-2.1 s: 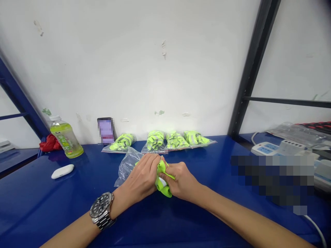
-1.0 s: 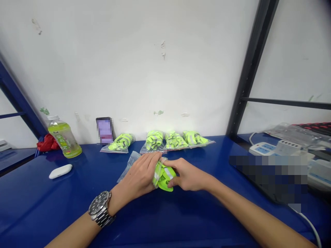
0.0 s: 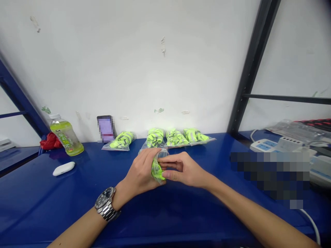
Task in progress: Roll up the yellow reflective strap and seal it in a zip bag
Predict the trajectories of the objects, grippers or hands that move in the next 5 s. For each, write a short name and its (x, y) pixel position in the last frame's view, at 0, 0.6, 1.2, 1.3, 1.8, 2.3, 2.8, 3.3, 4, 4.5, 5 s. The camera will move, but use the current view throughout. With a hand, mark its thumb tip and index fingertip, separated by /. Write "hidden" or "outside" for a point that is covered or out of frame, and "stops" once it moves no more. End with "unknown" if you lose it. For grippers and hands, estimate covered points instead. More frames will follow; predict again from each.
yellow reflective strap: (157, 171) (140, 170) (156, 173) (154, 169) (158, 157) (155, 156) (160, 160) (160, 154) (165, 154) (166, 157) (164, 156)
clear zip bag: (154, 166) (140, 171) (155, 173) (153, 169) (158, 157) (155, 156) (160, 160) (160, 152) (165, 151) (166, 155) (164, 153)
left hand: (166, 174)/(164, 154) (165, 178)/(170, 164) (162, 179)/(164, 155) (160, 176)/(161, 152) (154, 157)/(156, 147) (158, 156)/(157, 155) (167, 164)/(161, 163) (156, 142)/(152, 144) (152, 139)/(154, 143) (154, 143)/(153, 143) (149, 134)/(151, 131)
right hand: (162, 179)/(157, 173) (167, 172)/(168, 176) (163, 171)/(169, 172) (165, 162)/(168, 155) (171, 148)/(167, 147) (168, 161)/(164, 152) (172, 153)/(173, 154) (174, 147)/(177, 144) (181, 144)/(178, 140) (182, 146)/(181, 145) (180, 137)/(182, 140)

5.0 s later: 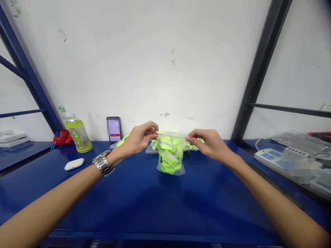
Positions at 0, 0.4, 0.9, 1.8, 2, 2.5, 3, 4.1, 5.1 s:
yellow reflective strap: (171, 156) (173, 157) (175, 158) (174, 158) (174, 159) (173, 163) (174, 164) stops
clear zip bag: (171, 154) (173, 154) (175, 155) (175, 155) (176, 157) (174, 161) (175, 163) stops
left hand: (158, 136)/(159, 132) (163, 138)/(160, 141) (163, 140)/(163, 140) (162, 141)/(160, 141) (169, 143)/(169, 129) (179, 146)/(177, 148) (177, 148)/(175, 150) (176, 150)/(171, 155) (175, 151)/(172, 156)
right hand: (187, 139)/(189, 143) (190, 140)/(186, 138) (192, 141)/(192, 145) (191, 141)/(192, 144) (189, 143)/(188, 145) (187, 146)/(185, 149) (185, 150)/(184, 151) (183, 150)/(183, 152) (185, 148)/(183, 153)

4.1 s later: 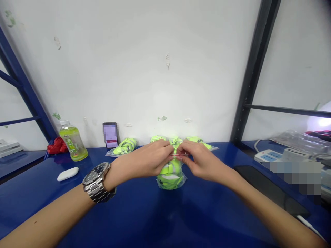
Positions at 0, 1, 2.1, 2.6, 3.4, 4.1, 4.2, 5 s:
left hand: (173, 156)/(168, 161) (171, 158)/(169, 163) (176, 159)/(174, 162) (175, 159)/(175, 164) (173, 155)/(169, 160) (168, 157)/(167, 162) (166, 157)/(164, 162) (157, 154)/(162, 160)
right hand: (180, 156)/(180, 158) (182, 154)/(180, 159) (183, 158)/(181, 161) (185, 158)/(181, 161) (190, 153)/(185, 157) (182, 157)/(178, 161) (183, 158)/(179, 162) (179, 155)/(175, 159)

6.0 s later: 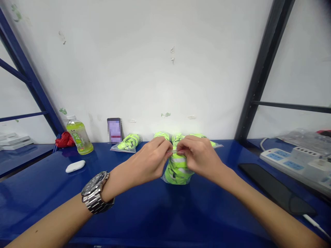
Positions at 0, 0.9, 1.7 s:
left hand: (167, 153)/(170, 155) (169, 157)/(170, 160) (155, 152)/(158, 157)
right hand: (185, 151)/(180, 155) (180, 153)/(176, 157) (191, 151)/(189, 158)

